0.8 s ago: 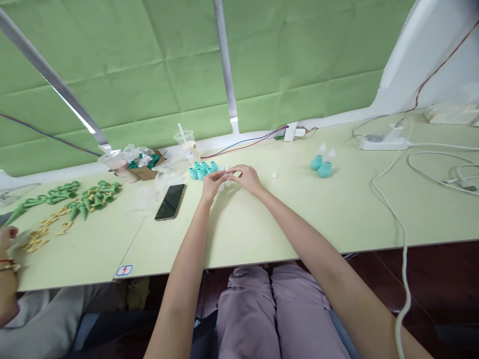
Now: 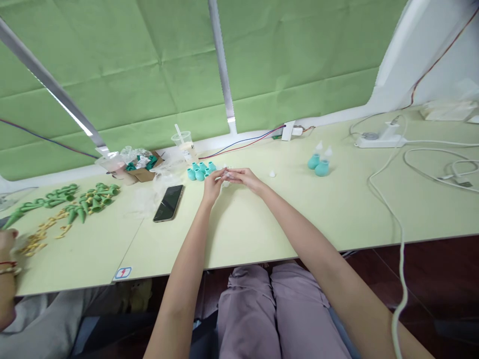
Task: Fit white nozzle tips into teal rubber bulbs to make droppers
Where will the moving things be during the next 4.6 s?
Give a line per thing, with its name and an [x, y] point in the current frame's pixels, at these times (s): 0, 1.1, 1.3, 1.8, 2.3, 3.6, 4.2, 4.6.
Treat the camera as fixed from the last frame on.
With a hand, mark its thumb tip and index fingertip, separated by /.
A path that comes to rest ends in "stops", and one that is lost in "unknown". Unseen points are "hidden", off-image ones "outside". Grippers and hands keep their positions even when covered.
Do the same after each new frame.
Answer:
small white collar cap: [272, 174] [272, 174] [272, 174] [272, 174] hidden [236, 177] [234, 175] [234, 173]
left hand: [227, 175]/[228, 169] [230, 174]/[227, 166] [231, 173]/[228, 166] [222, 169]/[223, 166] [221, 171]/[220, 168] [232, 178]/[232, 177] stops
right hand: [228, 173]/[225, 171] [229, 171]/[225, 169] [232, 164]/[228, 159] [238, 164]/[236, 163] [260, 170]/[261, 169] [234, 181]/[238, 177] [234, 172]/[236, 173] [235, 172]/[234, 170]

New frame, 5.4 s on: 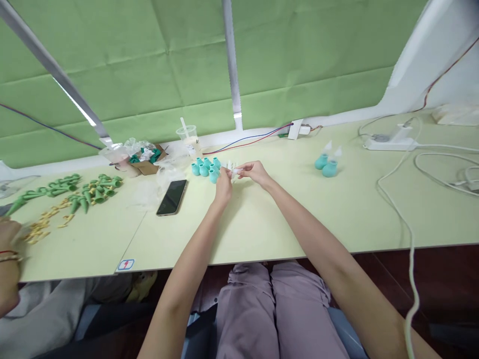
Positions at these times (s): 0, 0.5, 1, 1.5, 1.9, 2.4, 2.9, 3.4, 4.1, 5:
white nozzle tip: [233, 173] [234, 169] [241, 165] [242, 166] [242, 167] [239, 166] [238, 169] [241, 174] stops
small white collar cap: [237, 172] [238, 165] [245, 164] [247, 166] [247, 167] [243, 166] [236, 169] [238, 174] stops
teal rubber bulb: [214, 177] [214, 177] [214, 177] [213, 175] [206, 171] [224, 170] [228, 172] [228, 175] [232, 178] [233, 177]
left hand: [234, 171]/[231, 174] [234, 168]/[233, 169] [220, 172]/[212, 167] [213, 173]/[210, 170] [210, 166]/[207, 164] [231, 169]/[224, 164] [237, 172]/[232, 168] [238, 175]/[233, 173] [241, 179]/[232, 159] [241, 177]/[232, 158]
right hand: [237, 173]/[236, 170] [238, 167]/[236, 163] [247, 159]/[247, 163] [247, 161]/[248, 164] [246, 164]/[247, 164] [244, 165]/[241, 164] [239, 168]/[239, 167] [239, 174]/[240, 173] [240, 177]/[240, 176] [237, 174]/[237, 174]

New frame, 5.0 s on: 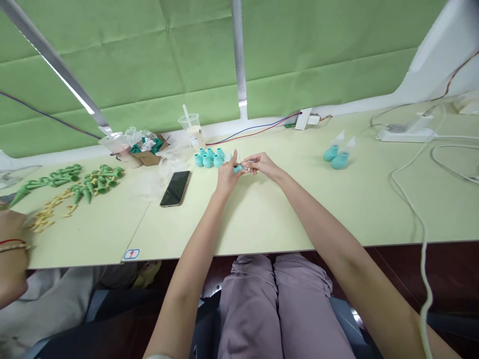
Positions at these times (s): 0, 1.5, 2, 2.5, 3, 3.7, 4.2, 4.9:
white nozzle tip: [245, 169] [272, 141] [279, 139] [288, 139] [297, 132] hidden hidden [329, 131]
small white collar cap: [242, 169] [268, 147] [278, 145] [286, 144] [295, 137] hidden hidden hidden
teal rubber bulb: [237, 169] [263, 153] [274, 153] [283, 152] [294, 144] [306, 138] [321, 145] [321, 145]
left hand: [245, 169]/[236, 149] [214, 155]/[211, 153] [215, 156]/[214, 154] [217, 158]/[218, 156] [217, 158]/[218, 156] [219, 159]/[220, 160] stops
right hand: [242, 166]/[241, 165] [258, 151]/[258, 151] [268, 151]/[270, 152] [275, 149]/[278, 151] [288, 143]/[291, 141] [304, 135]/[310, 127] [319, 139]/[330, 131] [285, 128]/[286, 124]

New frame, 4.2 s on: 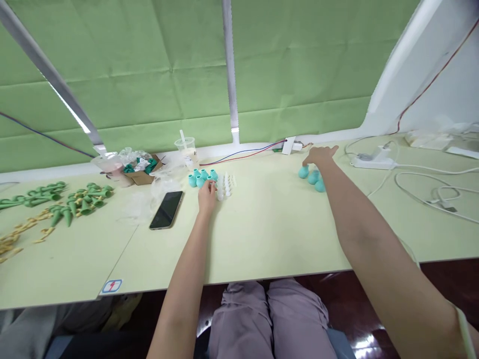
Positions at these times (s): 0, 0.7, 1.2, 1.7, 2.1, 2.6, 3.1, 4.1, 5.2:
small white collar cap: hidden hidden hidden hidden [228, 180] [224, 181] [215, 178] [239, 189] [244, 191]
left hand: [214, 183]/[216, 183] [214, 183]/[216, 184] [211, 183]/[214, 182] [212, 182]/[215, 183] [227, 183]/[225, 179] [225, 180]/[224, 177] [217, 178]/[217, 173] [243, 190]/[240, 187] [244, 191]/[244, 191]
right hand: [304, 164]/[313, 158] [274, 155]/[274, 151] [218, 194]/[217, 188] [228, 190]/[227, 190] [233, 179]/[233, 179] [231, 185]/[230, 183] [233, 183]/[232, 185] [244, 185]/[245, 185] [246, 192]/[246, 190]

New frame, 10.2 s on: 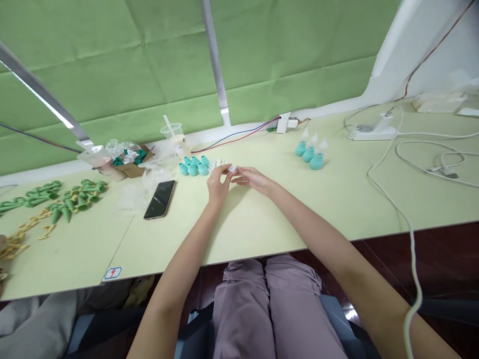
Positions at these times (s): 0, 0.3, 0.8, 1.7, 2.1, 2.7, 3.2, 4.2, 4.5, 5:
small white collar cap: [233, 170] [232, 171] [259, 166] stops
white nozzle tip: hidden hidden hidden hidden [208, 171] [209, 169] [213, 169] [220, 168] stops
left hand: [233, 172]/[231, 166] [234, 172]/[231, 167] [212, 167]/[210, 163] [198, 171]/[200, 167] [205, 166]/[206, 163] [212, 166]/[211, 161] [216, 168]/[214, 163] [223, 170]/[222, 165] [222, 169]/[223, 165] [221, 166]/[223, 164]
right hand: [235, 167]/[230, 172] [235, 172]/[233, 172] [260, 162]/[255, 165] [214, 182]/[210, 176] [213, 171]/[214, 169] [231, 172]/[228, 170] [232, 171]/[231, 173] [224, 165]/[222, 165] stops

